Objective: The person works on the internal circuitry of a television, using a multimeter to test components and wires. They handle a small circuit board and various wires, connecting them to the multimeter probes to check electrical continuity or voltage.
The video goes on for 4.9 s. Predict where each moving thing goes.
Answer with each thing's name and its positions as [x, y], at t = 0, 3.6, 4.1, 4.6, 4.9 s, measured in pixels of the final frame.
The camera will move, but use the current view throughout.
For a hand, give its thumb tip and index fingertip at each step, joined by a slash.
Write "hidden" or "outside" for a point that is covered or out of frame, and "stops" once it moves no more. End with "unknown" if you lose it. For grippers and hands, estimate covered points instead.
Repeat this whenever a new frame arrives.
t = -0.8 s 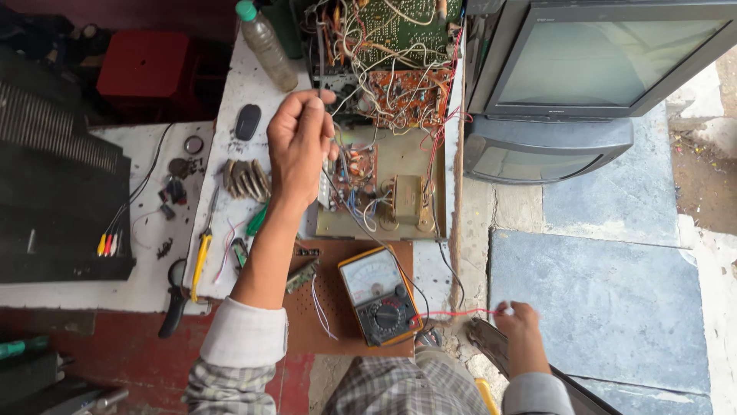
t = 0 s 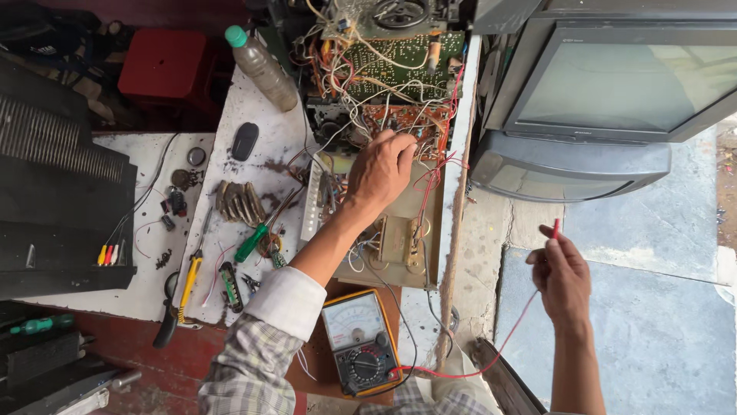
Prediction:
red multimeter probe: [556, 233] [470, 151] [468, 150] [470, 150] [459, 164]
right hand: [551, 243]/[539, 231] [469, 148]/[459, 153] [464, 146]/[459, 156] [468, 147]/[459, 152] [457, 161]/[449, 169]

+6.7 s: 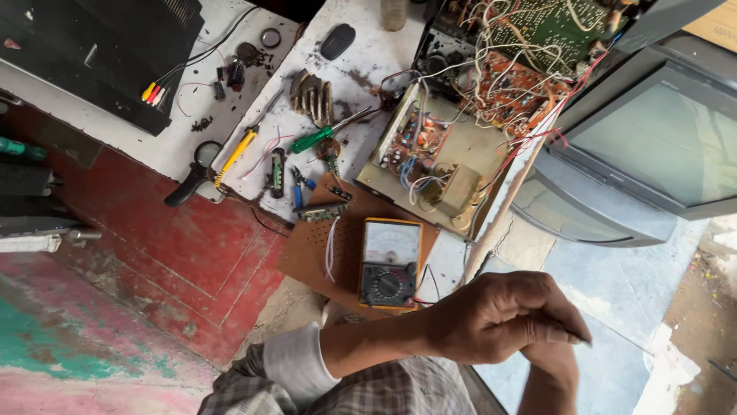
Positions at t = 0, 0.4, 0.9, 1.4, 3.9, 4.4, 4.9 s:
red multimeter probe: hidden [644, 377] [513, 377] [503, 341] hidden hidden hidden
black multimeter probe: [572, 337] [596, 374] [489, 377] hidden hidden hidden hidden
left hand: [557, 330]/[566, 328] [355, 289]/[368, 282] [286, 219]/[294, 215] [325, 167]/[332, 162] unknown
right hand: [503, 314]/[516, 285] [611, 377]/[601, 378] [499, 368]/[497, 372] [490, 338]/[495, 342] [407, 351]/[407, 355] [410, 354]/[412, 359] [442, 363]/[444, 368]

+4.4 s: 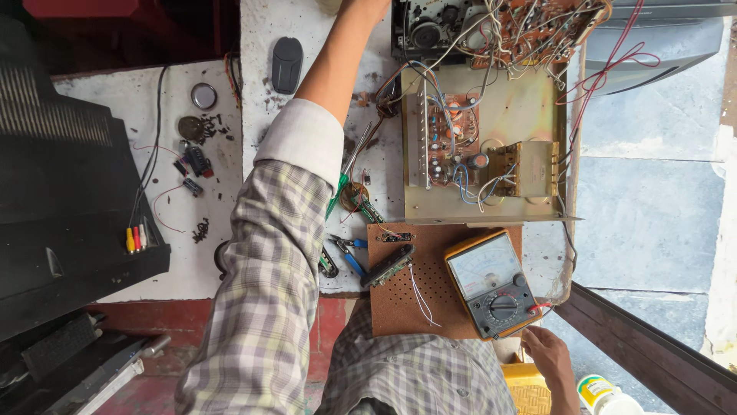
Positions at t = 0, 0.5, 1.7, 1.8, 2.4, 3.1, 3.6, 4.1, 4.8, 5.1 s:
grey, blue and orange wire bundle: [435, 90] [435, 90] [437, 104] [437, 104] [437, 99] [433, 100] [442, 101] [449, 105] [455, 107] [455, 106]
left hand: outside outside [431, 157]/[427, 143] [432, 158]/[427, 144] [434, 118]/[434, 116] [435, 125]/[430, 126] [436, 143]/[426, 143] [437, 138]/[434, 138] [441, 136]/[444, 146] [443, 132]/[446, 135]
right hand: [523, 326]/[522, 325] [558, 320]/[557, 320] [526, 308]/[528, 310] [526, 307]/[528, 310] [526, 313]/[528, 312] [525, 317]/[527, 313] [529, 320]/[529, 320] [522, 316]/[518, 319] [517, 323]/[514, 327] [521, 318]/[517, 322]

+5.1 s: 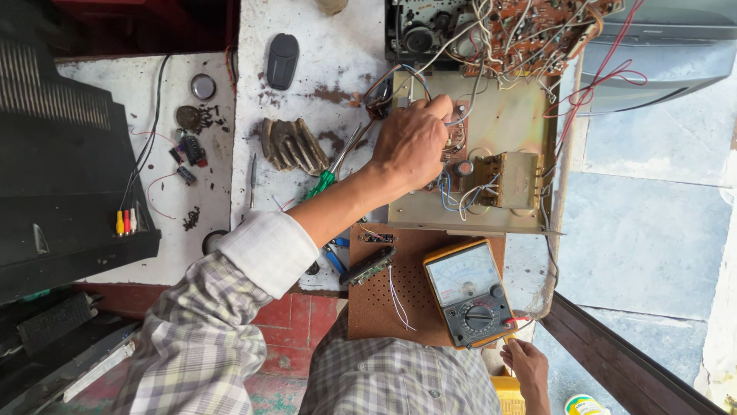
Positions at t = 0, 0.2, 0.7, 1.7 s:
grey, blue and orange wire bundle: [444, 115] [444, 114] [407, 83] [404, 68]
left hand: [431, 141]/[434, 144] [431, 139]/[435, 146] [411, 132]/[404, 131] [361, 149]/[359, 150]

